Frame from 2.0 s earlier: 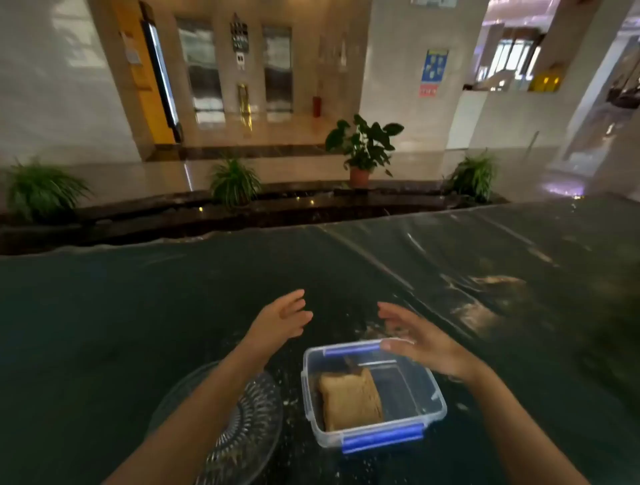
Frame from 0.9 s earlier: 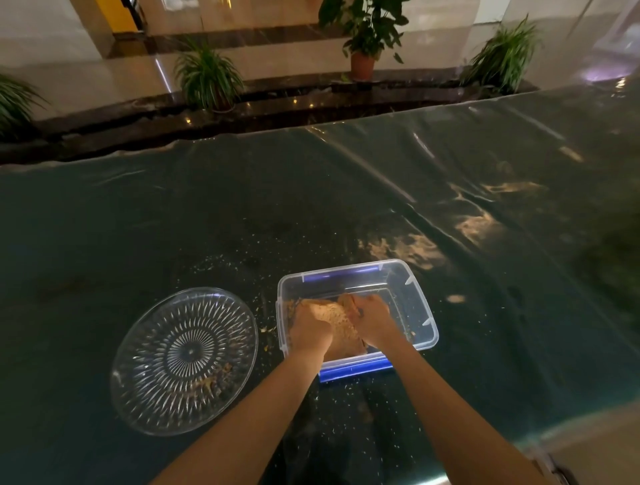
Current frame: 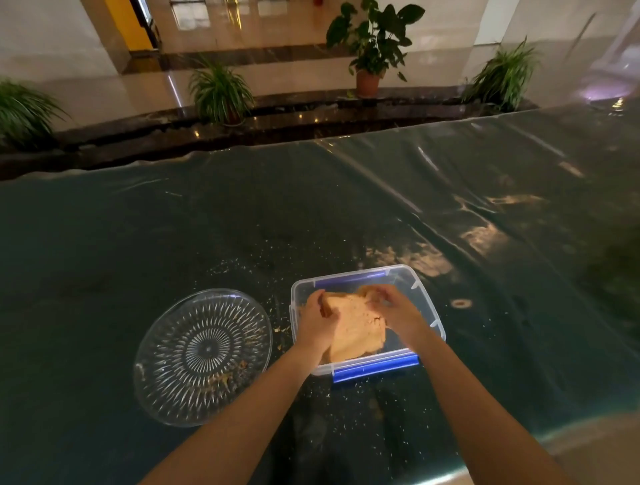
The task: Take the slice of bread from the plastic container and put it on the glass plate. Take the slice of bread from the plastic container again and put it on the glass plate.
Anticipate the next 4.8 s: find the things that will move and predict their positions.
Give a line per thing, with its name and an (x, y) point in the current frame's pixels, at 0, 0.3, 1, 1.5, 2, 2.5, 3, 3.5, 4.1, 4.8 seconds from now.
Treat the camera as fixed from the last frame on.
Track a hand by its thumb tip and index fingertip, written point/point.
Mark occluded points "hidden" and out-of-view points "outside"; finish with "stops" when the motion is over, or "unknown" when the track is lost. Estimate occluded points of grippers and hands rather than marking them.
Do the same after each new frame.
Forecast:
brown bread slices: (353, 326) (340, 303) (214, 346) (210, 332) (209, 331) (203, 320) stops
brown bread slices: hidden (345, 334) (345, 334) (345, 334) (345, 334) (345, 334) (345, 334) (351, 331) (333, 298) (207, 336)
left hand: (337, 306)/(327, 290) (319, 286)/(318, 274) (183, 341)/(191, 329) (183, 329)/(174, 314) (169, 310)/(161, 298) (284, 285)/(280, 269) (328, 318)/(339, 326) (326, 313)/(327, 317) (310, 284)/(309, 277) (182, 339)/(177, 323)
right hand: (367, 302)/(364, 296) (355, 269)/(350, 266) (220, 316)/(225, 313) (218, 297)/(219, 309) (219, 299)/(235, 292) (344, 280)/(338, 269) (369, 324)/(367, 318) (361, 315)/(359, 316) (348, 274)/(347, 268) (221, 310)/(221, 307)

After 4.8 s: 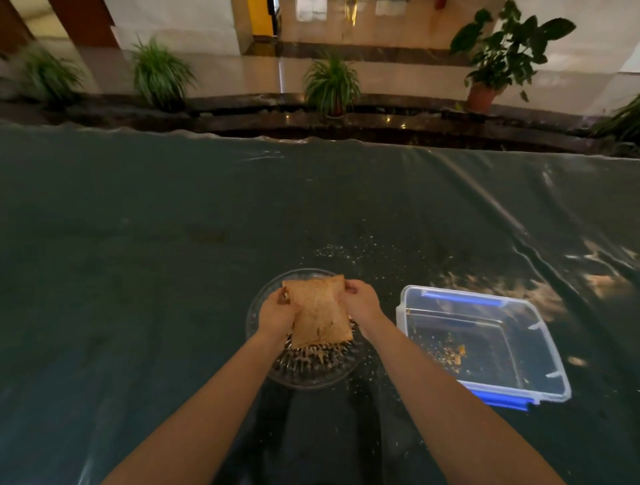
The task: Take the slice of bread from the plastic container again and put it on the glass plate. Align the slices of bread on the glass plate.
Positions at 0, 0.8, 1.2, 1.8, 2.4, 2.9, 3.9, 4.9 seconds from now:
brown bread slices: (318, 311) (314, 307) (314, 306) (308, 302) (311, 312) (310, 315) (310, 326) (309, 348)
left hand: (298, 306)/(292, 290) (295, 299)/(295, 293) (299, 302)/(297, 289) (293, 299)/(288, 284) (294, 309)/(287, 293) (291, 311)/(282, 286) (295, 326)/(287, 299) (290, 336)/(289, 322)
right hand: (336, 290)/(333, 288) (334, 290)/(334, 291) (320, 302)/(326, 298) (318, 295)/(327, 284) (321, 304)/(331, 296) (325, 306)/(328, 299) (327, 322)/(332, 305) (326, 336)/(333, 321)

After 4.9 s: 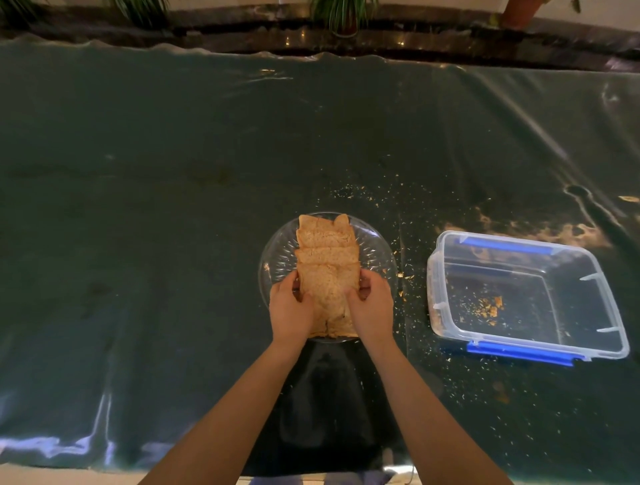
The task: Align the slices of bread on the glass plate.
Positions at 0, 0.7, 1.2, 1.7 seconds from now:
left hand: (308, 286)/(305, 272) (308, 283)/(296, 261) (310, 281)/(293, 250) (308, 284)/(297, 248)
right hand: (348, 287)/(355, 271) (339, 280)/(359, 256) (337, 276)/(362, 250) (341, 276)/(362, 252)

